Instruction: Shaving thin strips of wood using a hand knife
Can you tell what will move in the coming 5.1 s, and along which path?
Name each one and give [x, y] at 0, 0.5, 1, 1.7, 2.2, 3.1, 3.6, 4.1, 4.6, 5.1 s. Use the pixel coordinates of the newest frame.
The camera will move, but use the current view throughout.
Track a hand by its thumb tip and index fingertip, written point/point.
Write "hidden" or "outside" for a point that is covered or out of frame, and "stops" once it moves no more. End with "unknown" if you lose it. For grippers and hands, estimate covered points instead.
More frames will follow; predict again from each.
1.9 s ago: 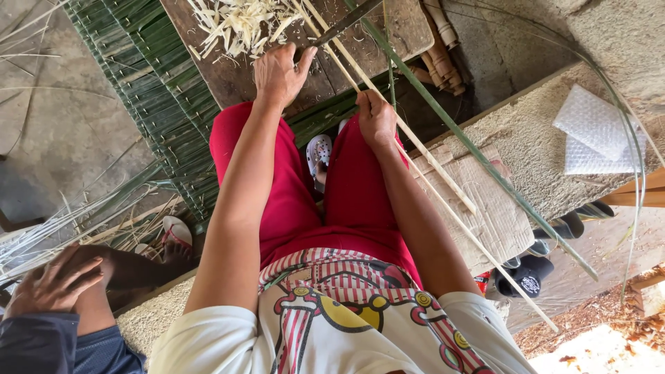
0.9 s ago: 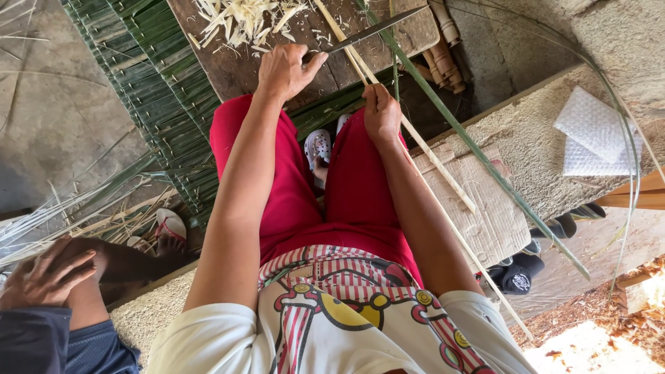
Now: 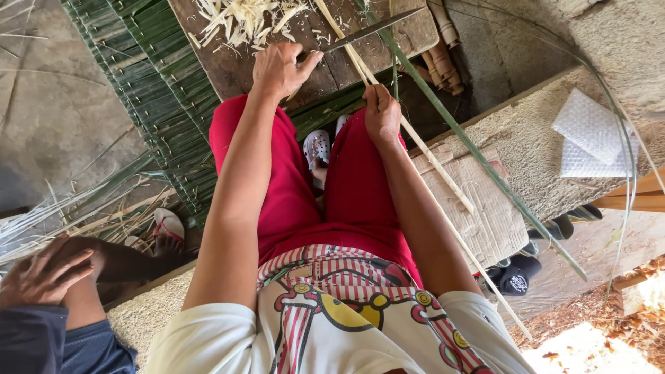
long dark-bladed knife: [356, 36] [352, 29] [356, 43] [322, 23] [359, 44] [358, 47] [355, 48] stops
left hand: [320, 52]/[292, 67] [316, 47]/[291, 64] [324, 55]/[296, 70] [305, 34]/[284, 55] [323, 58]/[293, 72] stops

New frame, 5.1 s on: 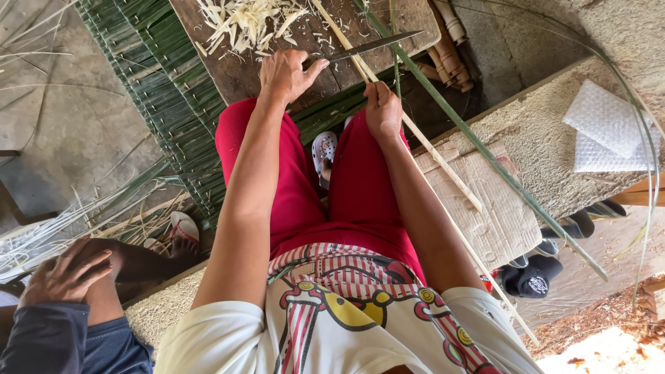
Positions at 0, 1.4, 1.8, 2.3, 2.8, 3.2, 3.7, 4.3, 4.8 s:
long dark-bladed knife: [356, 50] [331, 37] [365, 55] [366, 53] [352, 34] [363, 59] [288, 12] [336, 27] [378, 52]
left hand: [327, 59]/[297, 73] [316, 41]/[293, 63] [332, 68]/[302, 80] [334, 64]/[302, 77] [317, 55]/[290, 72] [333, 70]/[301, 82] [283, 21]/[276, 48] [313, 44]/[290, 63] [360, 88]/[343, 98]

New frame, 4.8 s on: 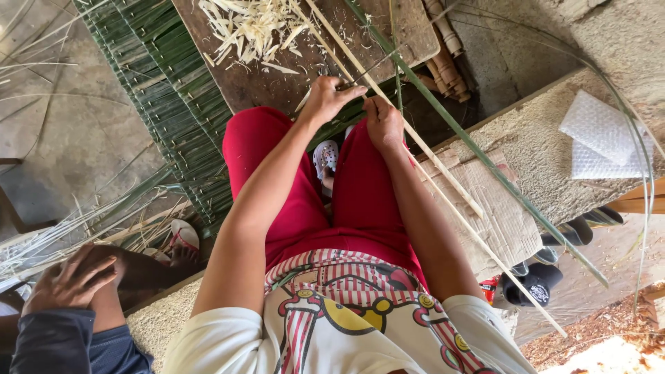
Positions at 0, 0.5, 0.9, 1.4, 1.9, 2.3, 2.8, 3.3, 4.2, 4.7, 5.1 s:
long dark-bladed knife: [379, 61] [347, 25] [333, 23] [349, 55] [346, 42] [342, 45] [342, 50] [342, 50] [350, 47] [303, 25] [353, 53]
long thin pale wood strip: [417, 163] [425, 164] [420, 174] [409, 174] [408, 174] [406, 169] stops
left hand: [362, 96]/[345, 106] [349, 70]/[344, 77] [327, 49]/[331, 68] [318, 74]/[294, 89] [319, 66]/[300, 85] [314, 68]/[291, 86] [315, 67]/[295, 84] [315, 67]/[294, 86] [320, 71]/[297, 88] [294, 42]/[283, 65] [326, 74]/[307, 91]

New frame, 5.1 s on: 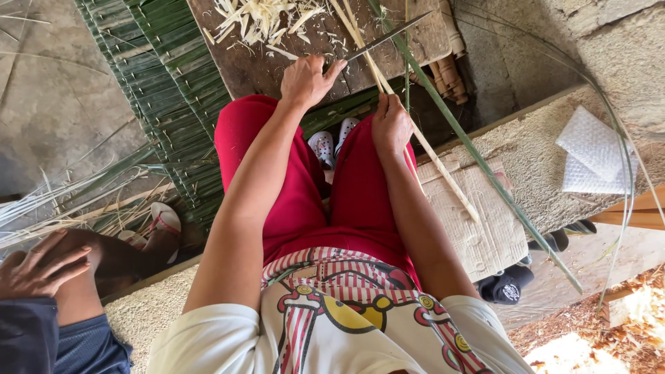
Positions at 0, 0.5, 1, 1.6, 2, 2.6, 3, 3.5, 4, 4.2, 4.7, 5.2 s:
long dark-bladed knife: [374, 44] [370, 47] [376, 47] [356, 40] [376, 46] [373, 46] [372, 48] [375, 43] [368, 38] [357, 26] [376, 44] [364, 32]
left hand: [343, 63]/[320, 78] [344, 63]/[326, 80] [346, 63]/[323, 79] [338, 49]/[319, 72] [346, 62]/[323, 77] [346, 60]/[321, 77] [345, 60]/[319, 76] [345, 59]/[317, 73] [341, 53]/[317, 69] [333, 44]/[312, 63] [347, 58]/[321, 75] [336, 49]/[315, 67]

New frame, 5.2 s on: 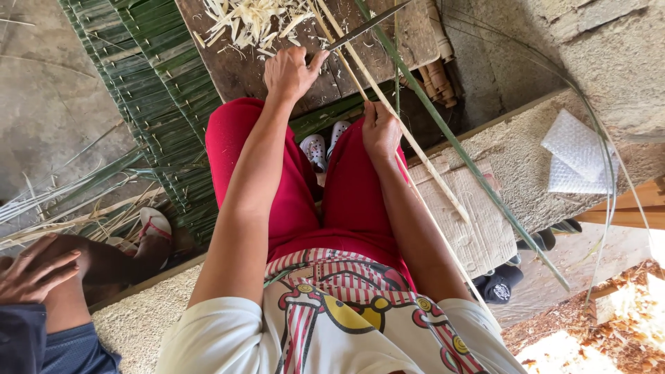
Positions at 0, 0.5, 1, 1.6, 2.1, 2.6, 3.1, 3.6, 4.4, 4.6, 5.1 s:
long dark-bladed knife: [353, 34] [305, 11] [359, 49] [338, 21] [367, 60] [368, 60] [321, 21] [371, 56] stops
left hand: [326, 51]/[305, 69] [298, 23]/[285, 46] [332, 63]/[306, 78] [317, 48]/[316, 59] [338, 72]/[309, 86] [337, 73]/[310, 88] [307, 35]/[295, 64] [337, 73]/[311, 86] [341, 74]/[319, 87] [340, 72]/[318, 86] [339, 75]/[312, 87]

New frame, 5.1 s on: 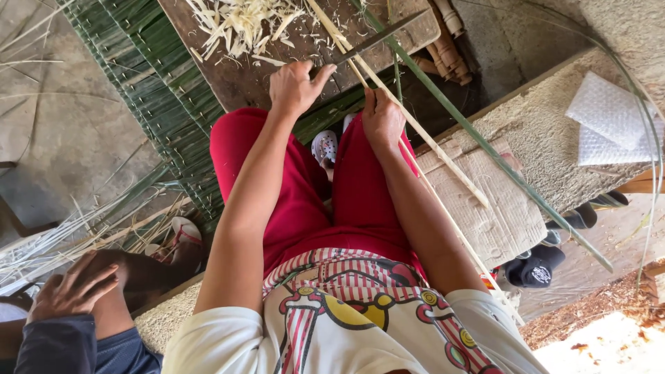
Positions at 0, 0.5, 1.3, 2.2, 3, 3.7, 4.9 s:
long dark-bladed knife: [364, 47] [340, 23] [302, 12] [266, 17] [306, 27] [175, 10] outside
long thin pale wood strip: [415, 163] [415, 163] [415, 158] [412, 160] [414, 156] [417, 153] [406, 129]
left hand: [332, 67]/[307, 84] [316, 48]/[296, 68] [315, 34]/[314, 25] [284, 15]/[261, 2] [314, 27]/[313, 31] outside outside
right hand: [368, 88]/[372, 103] [367, 91]/[371, 105] [366, 99]/[371, 116] [374, 93]/[371, 101] [366, 96]/[365, 98] [381, 109]/[383, 108] [397, 119]/[397, 120]

